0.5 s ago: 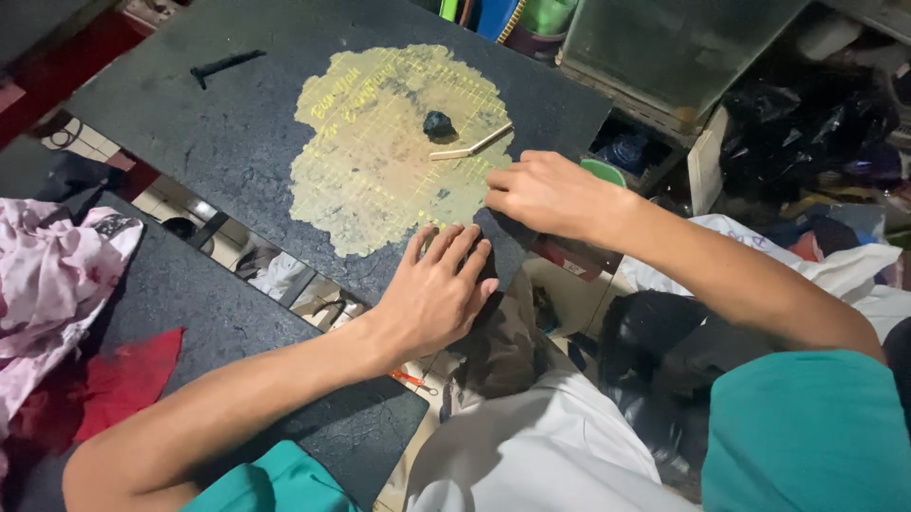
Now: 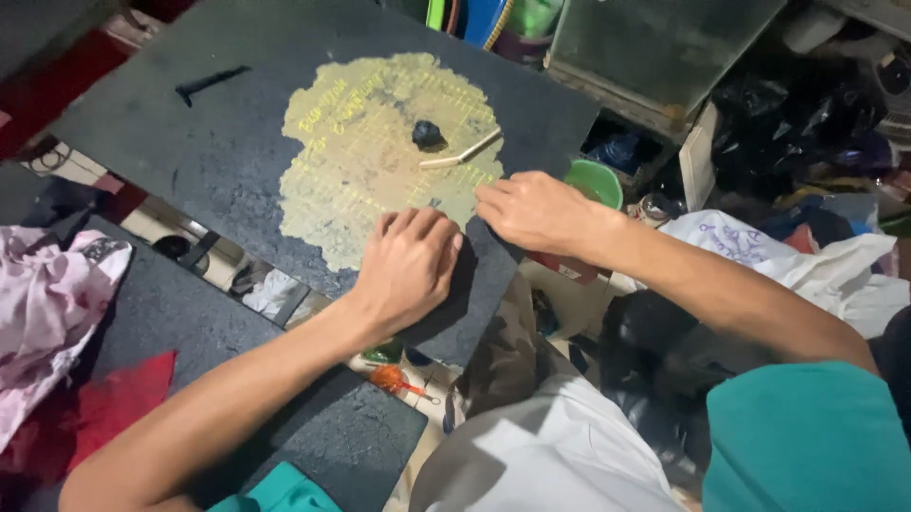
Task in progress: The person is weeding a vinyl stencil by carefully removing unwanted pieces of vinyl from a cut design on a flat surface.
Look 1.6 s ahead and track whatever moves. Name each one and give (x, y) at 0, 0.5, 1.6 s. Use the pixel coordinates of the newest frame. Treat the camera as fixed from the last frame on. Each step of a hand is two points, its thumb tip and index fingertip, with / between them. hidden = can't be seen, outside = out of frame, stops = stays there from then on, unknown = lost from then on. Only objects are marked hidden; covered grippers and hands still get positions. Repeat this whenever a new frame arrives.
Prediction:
left hand: (459, 237)/(452, 236) (481, 281)/(478, 275) (454, 249)/(454, 247)
right hand: (489, 202)/(490, 204) (508, 203)/(499, 207) (491, 209)/(490, 201)

